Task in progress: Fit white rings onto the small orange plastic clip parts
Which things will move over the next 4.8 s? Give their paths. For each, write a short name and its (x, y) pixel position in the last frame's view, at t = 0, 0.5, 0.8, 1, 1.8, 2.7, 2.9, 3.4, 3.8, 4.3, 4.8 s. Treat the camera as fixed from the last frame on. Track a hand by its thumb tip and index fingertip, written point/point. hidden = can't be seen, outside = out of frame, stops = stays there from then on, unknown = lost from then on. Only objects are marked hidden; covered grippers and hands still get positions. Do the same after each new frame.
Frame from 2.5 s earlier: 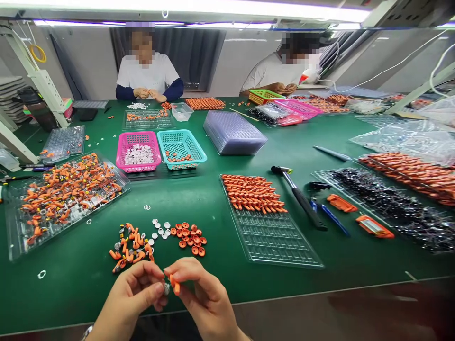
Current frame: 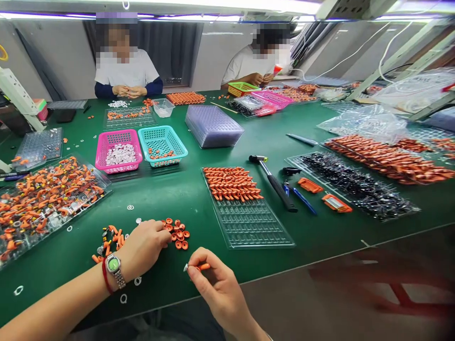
orange plastic clip part: (200, 268) (190, 267) (189, 268) (190, 269) (168, 293) (168, 298) (169, 303) (165, 305) (174, 291) (190, 276) (182, 283)
small white round piece: hidden hidden hidden (151, 221) (153, 296) (152, 307) (152, 311) (149, 306) (160, 296) (175, 277) (166, 283)
round orange cap: (156, 247) (156, 247) (156, 247) (156, 247) (156, 247) (156, 247) (156, 247) (156, 247) (156, 247) (157, 262) (158, 278)
left hand: (165, 238)/(170, 250) (152, 235)/(159, 236) (150, 228)/(156, 232) (147, 232)/(150, 236) (153, 298)/(157, 295) (149, 310)/(149, 302) (150, 314)/(147, 308) (150, 306)/(144, 286) (155, 297)/(155, 280) (156, 250)/(163, 258) (157, 283)/(162, 277)
right hand: (189, 266)/(191, 276) (179, 266)/(181, 275) (180, 267)/(181, 277) (179, 267)/(181, 277) (159, 294)/(162, 304) (156, 305)/(155, 310) (153, 309)/(157, 318) (161, 311)/(155, 303) (168, 294)/(166, 304) (178, 275)/(181, 284) (173, 282)/(175, 292)

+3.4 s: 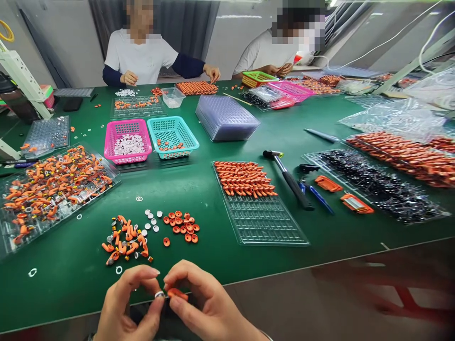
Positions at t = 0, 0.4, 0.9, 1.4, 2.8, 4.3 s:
orange plastic clip part: (176, 295) (184, 281) (200, 267) (192, 274) (184, 278) (179, 282)
small white round piece: (159, 295) (169, 286) (184, 268) (176, 273) hidden hidden
round orange cap: (166, 242) (166, 242) (169, 255) (173, 269) hidden hidden
left hand: (160, 295)/(156, 276) (164, 286)/(165, 269) (164, 241)/(170, 249) (166, 273)/(172, 267) (165, 290)/(173, 293) (160, 284)/(167, 284)
right hand: (171, 300)/(165, 292) (177, 284)/(176, 293) (188, 266)/(190, 274) (183, 273)/(184, 283) (173, 289)/(171, 290) (174, 281)/(171, 291)

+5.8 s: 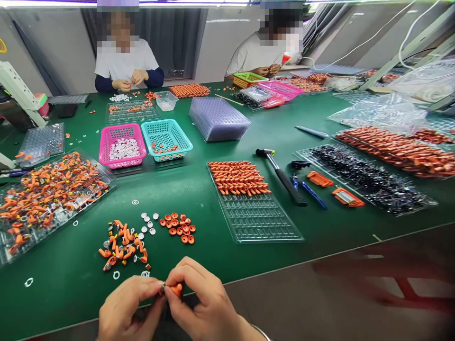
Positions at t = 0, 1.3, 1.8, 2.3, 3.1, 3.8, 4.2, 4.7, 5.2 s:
orange plastic clip part: (175, 289) (173, 279) (162, 290) (163, 298) (167, 304) (169, 308) (169, 285) (170, 300) (163, 293)
round orange cap: hidden (160, 287) (159, 291) (161, 299) (164, 299) (168, 297) (169, 290) (166, 293) (162, 294)
left hand: (158, 291)/(161, 293) (162, 292)/(162, 290) (162, 297)/(159, 289) (163, 302)/(162, 293) (170, 305)/(165, 289) (164, 294)/(167, 294) (162, 291)/(162, 272) (164, 298)/(160, 295) (156, 294)/(162, 293)
right hand: (172, 287)/(169, 299) (160, 289)/(163, 292) (161, 290)/(162, 292) (160, 295)/(165, 301) (169, 299)/(162, 291) (172, 299)/(170, 287) (168, 282)/(170, 272) (172, 285)/(158, 273) (166, 302)/(156, 262)

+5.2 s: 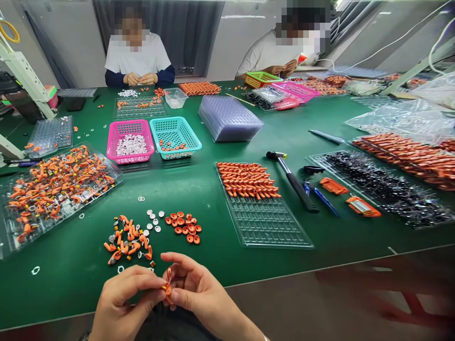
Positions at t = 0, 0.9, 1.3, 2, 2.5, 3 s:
left hand: (160, 290)/(167, 289) (169, 290)/(164, 296) (170, 285)/(163, 289) (163, 292)/(175, 285) (159, 287)/(169, 284) (161, 286)/(169, 283)
right hand: (171, 298)/(161, 258) (162, 308)/(174, 286) (162, 305)/(174, 286) (179, 295)/(179, 291) (173, 300)/(170, 290) (174, 289)/(169, 288)

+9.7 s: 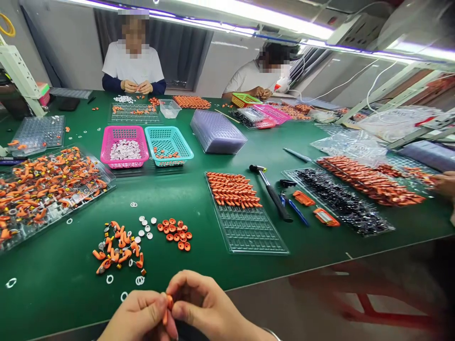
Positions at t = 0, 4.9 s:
orange plastic clip part: (167, 308) (237, 199)
left hand: (166, 285)/(171, 329) (106, 275)/(107, 264)
right hand: (169, 315)/(167, 303) (226, 197)/(220, 197)

